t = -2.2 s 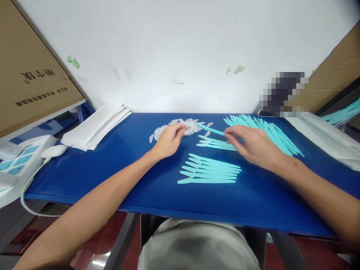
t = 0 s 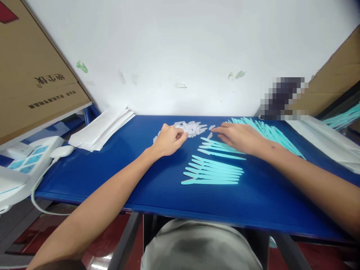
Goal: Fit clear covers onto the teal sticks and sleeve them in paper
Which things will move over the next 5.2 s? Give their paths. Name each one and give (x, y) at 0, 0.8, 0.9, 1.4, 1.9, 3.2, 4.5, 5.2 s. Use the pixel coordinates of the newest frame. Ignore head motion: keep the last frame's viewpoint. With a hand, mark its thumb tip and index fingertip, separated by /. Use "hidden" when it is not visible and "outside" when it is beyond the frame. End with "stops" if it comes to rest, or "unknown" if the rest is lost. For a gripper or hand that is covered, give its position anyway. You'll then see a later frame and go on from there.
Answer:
teal stick: (217, 162) (217, 162) (215, 161) (218, 143) (216, 136) (215, 148) hidden hidden
teal stick: (217, 166) (217, 166) (217, 166) (217, 166) (217, 166) (217, 166) (219, 146) (215, 138)
left hand: (187, 133)/(178, 143) (196, 139)/(194, 142) (195, 136)/(193, 143) (194, 138)/(191, 145) (194, 137)/(194, 143) (188, 137)/(190, 137) (189, 139)/(191, 139) (196, 139)/(196, 139)
right hand: (220, 134)/(212, 132) (215, 159)/(215, 159) (221, 164)/(220, 163) (226, 151)/(228, 152) (227, 138)/(222, 137) (222, 147)/(225, 150) (223, 151)/(222, 153) (225, 139)/(219, 141)

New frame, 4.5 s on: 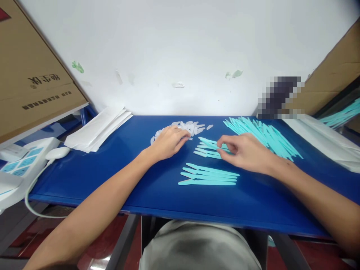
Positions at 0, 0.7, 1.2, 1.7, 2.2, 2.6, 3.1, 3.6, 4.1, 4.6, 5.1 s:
teal stick: (216, 146) (212, 139) (212, 145) hidden hidden hidden hidden hidden hidden hidden hidden
teal stick: (213, 170) (213, 170) (213, 170) (211, 170) (212, 164) (215, 138) (214, 140) (215, 132) (215, 133) (210, 141) (214, 147)
left hand: (187, 139)/(189, 139) (194, 139)/(193, 139) (187, 139)/(190, 134) (182, 138)/(185, 135) (185, 141)/(189, 139) (188, 131)/(190, 123) (190, 131)/(190, 124) (189, 132)/(191, 125) (192, 134)/(193, 127) (198, 139)/(198, 132) (192, 130)/(185, 129)
right hand: (220, 151)/(220, 153) (222, 139)/(217, 141) (217, 146)/(217, 148) (213, 171)/(217, 170) (222, 169)/(226, 172) (226, 147)/(228, 149) (219, 146)/(221, 149) (224, 135)/(218, 133) (225, 136)/(218, 133) (219, 144)/(211, 140) (217, 148)/(216, 146)

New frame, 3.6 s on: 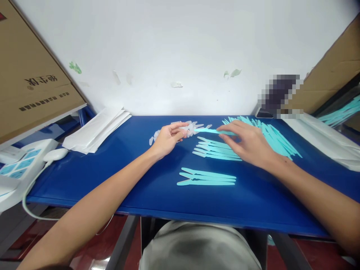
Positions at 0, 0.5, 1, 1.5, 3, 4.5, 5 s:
teal stick: (214, 131) (214, 132) (208, 141) (213, 146) hidden hidden hidden
teal stick: (209, 173) (209, 173) (209, 173) (209, 173) (214, 142) (215, 149) hidden
left hand: (188, 132)/(190, 125) (191, 134)/(191, 127) (197, 139)/(196, 132) (191, 130)/(183, 129) (190, 132)/(191, 132) (198, 146)/(196, 149) (174, 135)/(174, 134)
right hand: (223, 135)/(216, 133) (223, 135)/(217, 133) (217, 143)/(209, 140) (216, 147)/(215, 146) (221, 147)/(226, 151) (219, 149)/(223, 154) (215, 154)/(219, 157)

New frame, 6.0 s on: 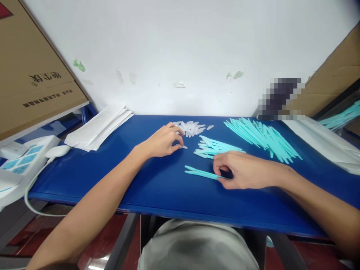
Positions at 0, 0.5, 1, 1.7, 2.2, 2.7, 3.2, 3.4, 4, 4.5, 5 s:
teal stick: (207, 173) (214, 131) (219, 124) (216, 126) (212, 130) (218, 125) (219, 138) (218, 139) (218, 142) hidden hidden
teal stick: (206, 175) (213, 130) (217, 126) (210, 130) (209, 135) (214, 133) (217, 156) (217, 156) (217, 156) hidden hidden
left hand: (181, 146)/(182, 148) (185, 145)/(187, 148) (188, 125)/(189, 125) (185, 121)/(182, 119) (193, 129)/(193, 128) (180, 140)/(184, 139) (185, 139)/(185, 139) (187, 136)/(187, 138) (199, 144)/(201, 144) (194, 140)/(197, 139) (121, 116)/(108, 110)
right hand: (222, 182)/(225, 179) (220, 139)/(218, 138) (226, 133)/(226, 131) (217, 135)/(217, 134) (216, 137)/(215, 137) (224, 133)/(224, 133) (225, 140)/(226, 143) (223, 141)/(224, 144) (218, 145)/(219, 143) (211, 158)/(213, 138) (215, 159)/(211, 153)

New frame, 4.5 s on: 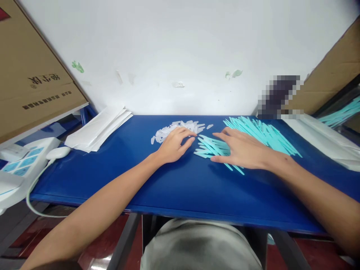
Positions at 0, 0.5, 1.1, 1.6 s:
bunch of covered teal sticks: (217, 149) (209, 151) (237, 131) (224, 130)
white paper sleeve: (97, 127) (103, 124) (75, 75) hidden
left hand: (194, 139)/(197, 138) (121, 117)/(108, 111) (98, 90)/(78, 78) unknown
right hand: (211, 157)/(213, 137) (215, 158)/(211, 152) (214, 132)/(221, 135) (209, 138)/(215, 140)

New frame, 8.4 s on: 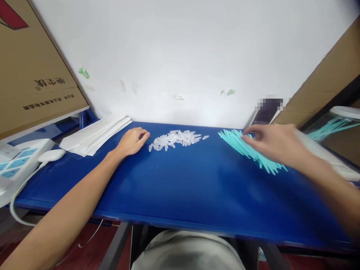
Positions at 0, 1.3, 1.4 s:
left hand: (149, 134)/(149, 140) (161, 140)/(161, 144) (167, 145)/(167, 148)

